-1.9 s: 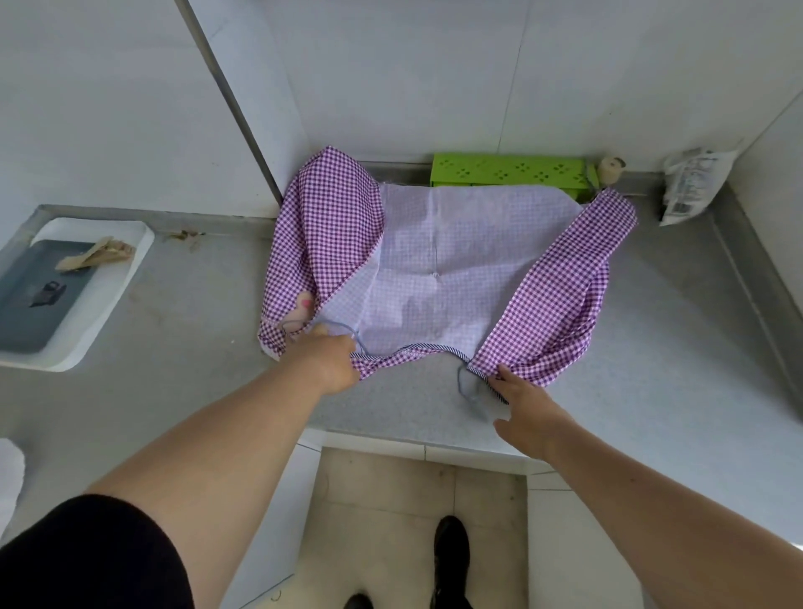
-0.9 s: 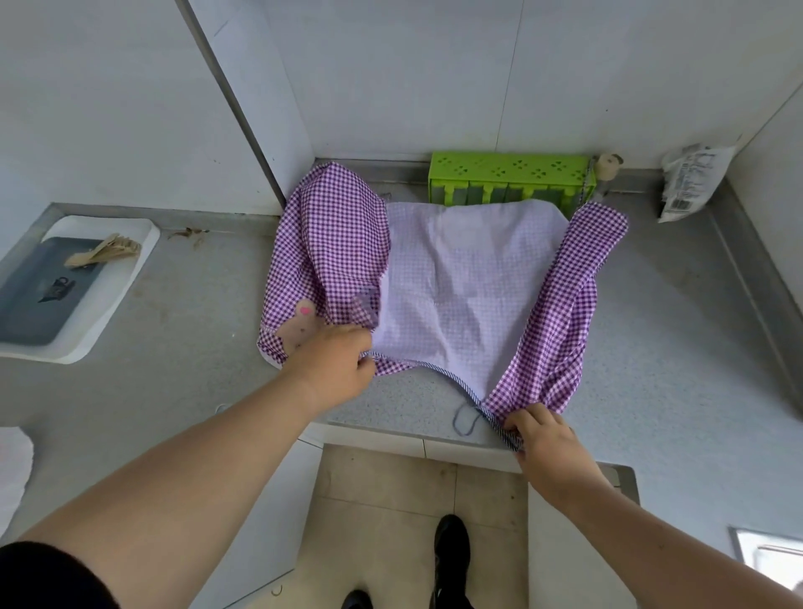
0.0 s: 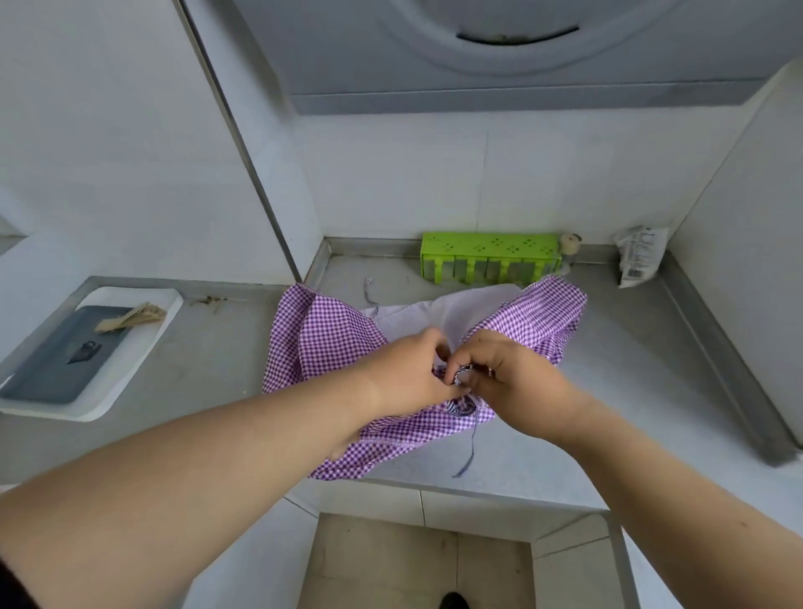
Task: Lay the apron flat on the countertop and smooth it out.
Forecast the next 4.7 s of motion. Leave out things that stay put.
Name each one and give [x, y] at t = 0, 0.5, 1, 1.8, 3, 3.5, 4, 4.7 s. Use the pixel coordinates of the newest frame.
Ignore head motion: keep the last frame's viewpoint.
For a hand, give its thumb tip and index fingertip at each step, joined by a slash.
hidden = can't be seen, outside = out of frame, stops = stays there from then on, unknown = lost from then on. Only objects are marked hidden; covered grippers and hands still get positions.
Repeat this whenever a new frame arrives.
purple checked apron with sleeves: [420, 364] [399, 435] [303, 523] [187, 573] [195, 570] outside [236, 608] outside
left hand: [470, 388]/[456, 361] [425, 327]/[428, 345] [300, 287]/[324, 289] outside [108, 314]/[98, 310] [212, 409]/[215, 366] [150, 448]/[203, 435] [240, 402]/[228, 443]
right hand: [462, 375]/[445, 381] [447, 385]/[459, 416] [333, 423]/[331, 447] [283, 248]/[313, 280] [378, 571]/[388, 569] [228, 442]/[218, 433] [319, 368]/[335, 388] [393, 396]/[441, 434]

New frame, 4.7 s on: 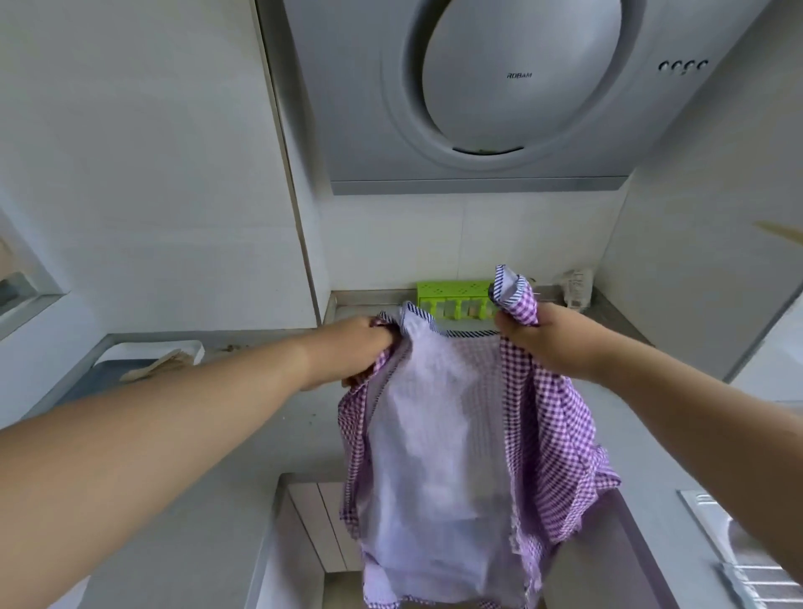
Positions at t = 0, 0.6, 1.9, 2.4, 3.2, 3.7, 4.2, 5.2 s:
purple checked apron with sleeves: [462, 458] [427, 479] [432, 523] [478, 540] [511, 592] [454, 456] [437, 386] [440, 359]
left hand: [393, 338]/[393, 359] [316, 361]/[306, 370] [311, 382]/[312, 388] [360, 405]/[359, 422] [431, 396]/[420, 411] [387, 316]/[389, 319] [391, 277]/[395, 277] [398, 272]/[404, 269]
right hand: [492, 313]/[512, 342] [519, 391]/[499, 387] [551, 424]/[556, 440] [548, 399]/[546, 404] [574, 424]/[586, 435] [532, 325]/[541, 345] [502, 290]/[503, 300] [480, 279]/[477, 281]

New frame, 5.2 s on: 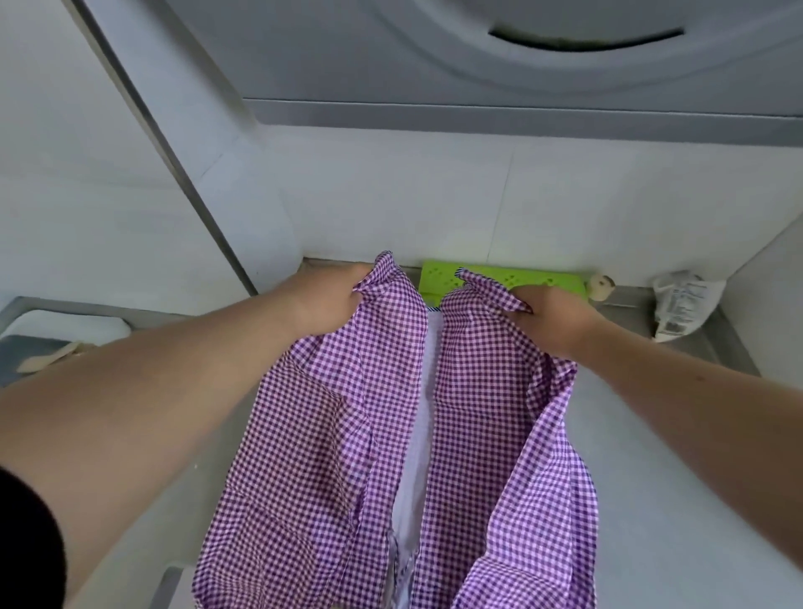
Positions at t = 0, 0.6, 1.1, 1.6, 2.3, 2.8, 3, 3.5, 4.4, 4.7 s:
purple checked apron with sleeves: [408, 458] [418, 463] [416, 474] [406, 477] [406, 460] [394, 449] [381, 448] [374, 443] [382, 450] [384, 453]
left hand: [363, 287]/[379, 275] [368, 344]/[366, 323] [375, 440]/[388, 405] [367, 452]/[372, 446] [323, 470]/[314, 461] [288, 449]/[286, 456] [235, 394]/[232, 399] [261, 464]/[274, 422] [299, 459]/[283, 420] [302, 472]/[282, 419]
right hand: [511, 311]/[507, 308] [512, 327]/[513, 324] [434, 413]/[434, 374] [377, 461]/[400, 409] [383, 463]/[401, 404] [383, 462]/[399, 400] [387, 461]/[398, 396] [388, 459]/[394, 394] [397, 455]/[423, 443] [391, 451]/[415, 464]

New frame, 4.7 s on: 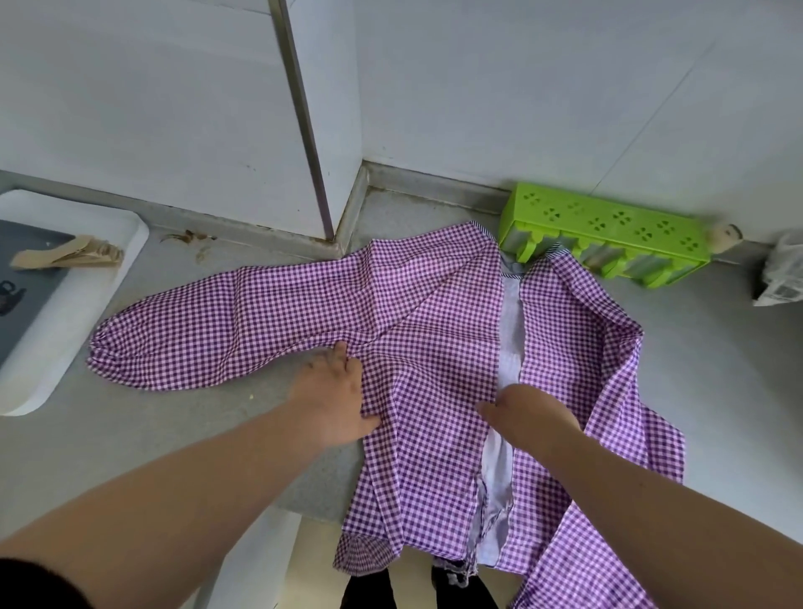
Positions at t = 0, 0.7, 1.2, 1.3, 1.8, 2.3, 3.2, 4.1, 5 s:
purple checked apron with sleeves: [470, 402] [473, 404] [476, 406] [476, 407] [477, 408] [485, 411] [483, 407] [500, 430] [499, 416]
left hand: [379, 415]/[347, 354] [397, 419]/[371, 409] [353, 415]/[354, 423] [346, 412]/[346, 424] [339, 513]/[354, 478] [333, 500]/[333, 489] [390, 418]/[390, 349] [525, 460]/[549, 405] [541, 449]/[546, 362]
right hand: [479, 400]/[501, 415] [470, 432]/[469, 432] [474, 437]/[472, 436] [473, 439]/[471, 435] [467, 463]/[468, 449] [491, 489]/[486, 456] [478, 449]/[487, 381] [578, 468]/[617, 422] [555, 511]/[589, 471]

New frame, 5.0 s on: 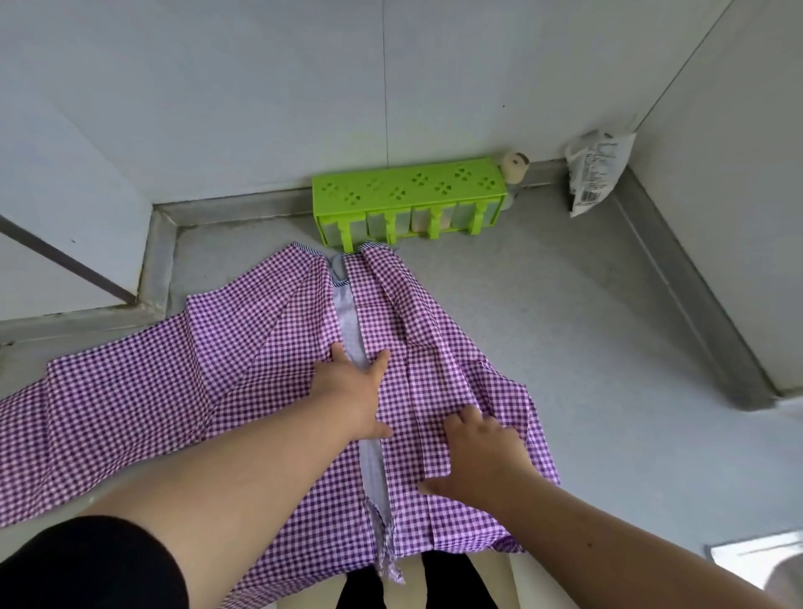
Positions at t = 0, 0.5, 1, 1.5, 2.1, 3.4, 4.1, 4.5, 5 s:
purple checked apron with sleeves: [351, 414] [351, 413] [357, 411] [364, 402] [364, 402] [365, 409] [360, 408] stops
left hand: [398, 430]/[387, 343] [397, 431]/[386, 343] [428, 405]/[413, 342] [421, 413]/[456, 328] [418, 414]/[463, 339] [453, 395]/[504, 356] [459, 397]/[504, 371] [462, 405]/[509, 358] [471, 406]/[499, 373]
right hand: [419, 485]/[454, 430] [455, 424]/[461, 437] [506, 396]/[497, 377] [562, 353]/[529, 320] [624, 364]/[620, 342] [630, 294]/[610, 290] [556, 392]/[555, 372] [581, 348]/[574, 336] [562, 356]/[573, 327]

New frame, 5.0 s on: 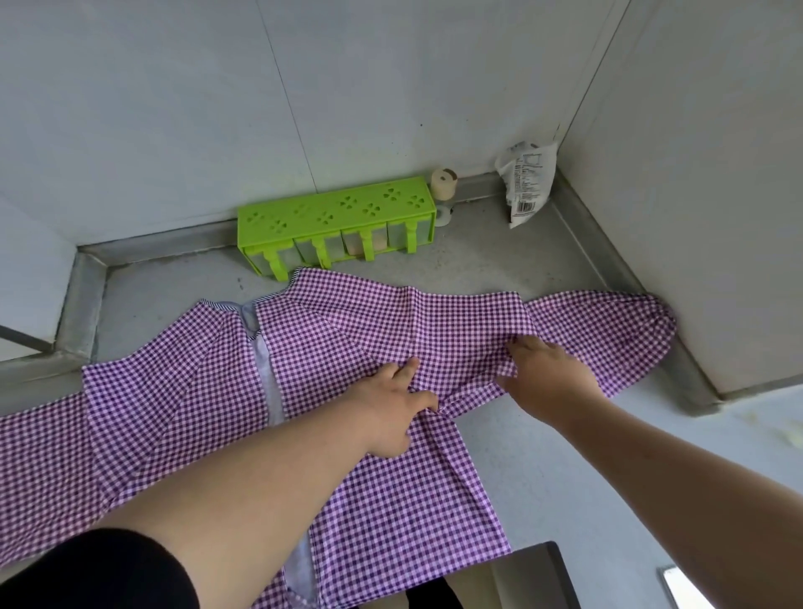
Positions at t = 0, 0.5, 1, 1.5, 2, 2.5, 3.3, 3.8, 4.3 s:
purple checked apron with sleeves: [289, 442] [289, 440] [298, 455] [298, 455] [293, 450] [278, 456] [284, 454] [295, 450] [289, 450]
left hand: [405, 434]/[435, 396] [409, 435]/[442, 382] [312, 430]/[303, 368] [265, 489]/[249, 393] [257, 490]/[246, 387] [260, 490]/[248, 387] [280, 470]/[286, 387] [282, 467]/[287, 382] [188, 379]/[181, 346]
right hand: [498, 373]/[511, 341] [478, 408]/[478, 375] [474, 402]/[487, 391] [367, 453]/[351, 450] [295, 498]/[287, 492] [275, 475]/[257, 439] [396, 379]/[383, 336] [418, 369]/[459, 329] [336, 403]/[343, 344]

